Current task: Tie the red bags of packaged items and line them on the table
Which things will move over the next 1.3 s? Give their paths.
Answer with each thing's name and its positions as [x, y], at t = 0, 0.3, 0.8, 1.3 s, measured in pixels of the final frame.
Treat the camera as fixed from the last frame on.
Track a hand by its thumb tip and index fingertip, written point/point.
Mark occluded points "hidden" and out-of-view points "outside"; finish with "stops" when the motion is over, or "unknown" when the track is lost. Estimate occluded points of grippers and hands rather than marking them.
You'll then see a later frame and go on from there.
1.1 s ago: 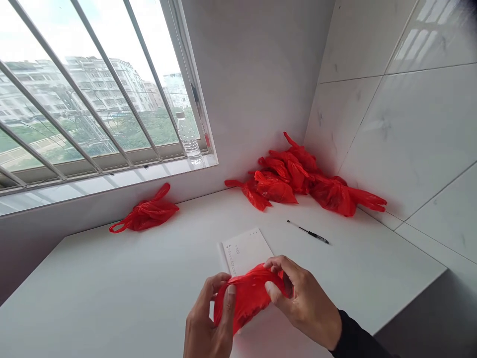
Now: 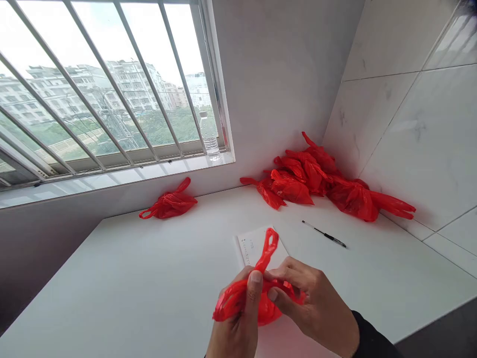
red plastic bag of items: [261, 296] [270, 305] [264, 304] [278, 307]
left hand: [267, 279]/[274, 277] [263, 276]/[281, 295] [265, 297]/[266, 281] [257, 288]/[266, 260]
right hand: [270, 286]/[264, 281] [280, 272]/[278, 281] [272, 262]/[258, 271] [270, 264]/[270, 273]

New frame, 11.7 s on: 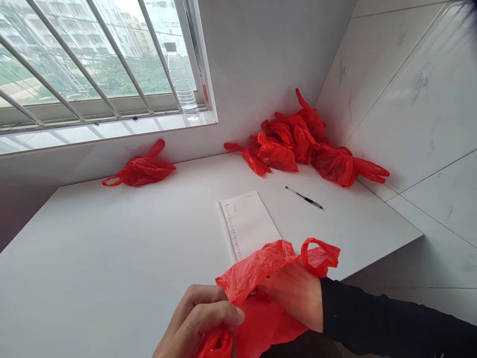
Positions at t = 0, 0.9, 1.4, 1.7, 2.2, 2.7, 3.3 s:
red plastic bag of items: [261, 303] [263, 297] [250, 323] [226, 326] [253, 300] [244, 283] [239, 286]

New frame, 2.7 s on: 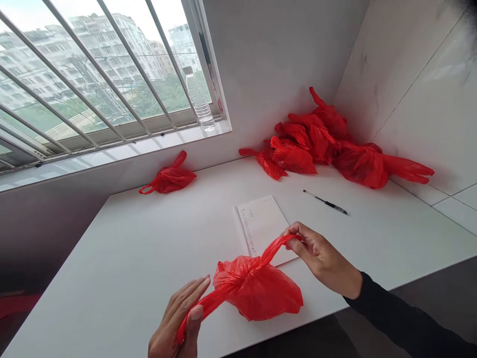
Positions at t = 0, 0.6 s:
left hand: [203, 308]/[207, 280] [241, 299]/[246, 268]
right hand: [288, 239]/[288, 248] [267, 277]/[259, 270]

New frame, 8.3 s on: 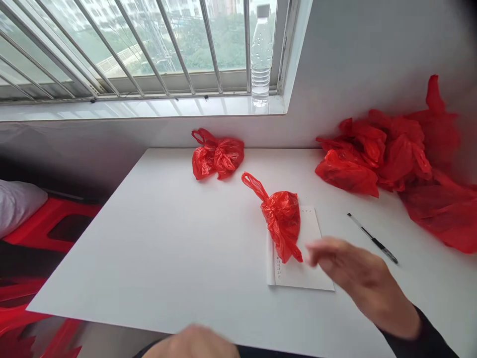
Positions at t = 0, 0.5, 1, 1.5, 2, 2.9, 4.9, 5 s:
red plastic bag of items: [282, 219] [280, 236] [268, 262] [265, 269] [262, 266] [270, 267] [244, 287] [242, 291]
left hand: [240, 325]/[249, 325] [274, 225]/[272, 220] [261, 252]/[262, 241] [252, 254]/[253, 259] [250, 255]/[248, 244] [235, 261]/[234, 252] [232, 289]/[223, 267] [225, 287]/[227, 278]
right hand: [315, 268]/[302, 259] [286, 215]/[278, 212] [275, 246]/[275, 249] [271, 254]/[270, 249] [274, 248]/[272, 244] [308, 252]/[308, 256] [261, 254]/[261, 261] [259, 253]/[262, 264]

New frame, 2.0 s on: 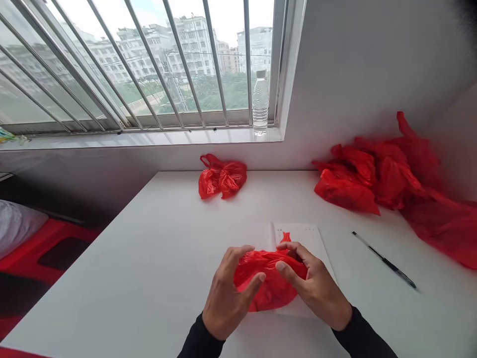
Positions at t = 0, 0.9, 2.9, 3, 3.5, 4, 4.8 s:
red plastic bag of items: [268, 281] [277, 278] [250, 303] [248, 309] [246, 309] [248, 315] [254, 310]
left hand: [255, 269]/[254, 259] [241, 271]/[240, 261] [238, 299]/[228, 281] [231, 298]/[232, 293] [239, 299]/[238, 290] [224, 298]/[218, 281] [232, 291]/[233, 275]
right hand: [280, 261]/[278, 259] [315, 264]/[316, 270] [268, 270]/[268, 278] [265, 270]/[268, 283] [276, 280]/[271, 288] [274, 295]/[261, 295] [290, 298]/[275, 295]

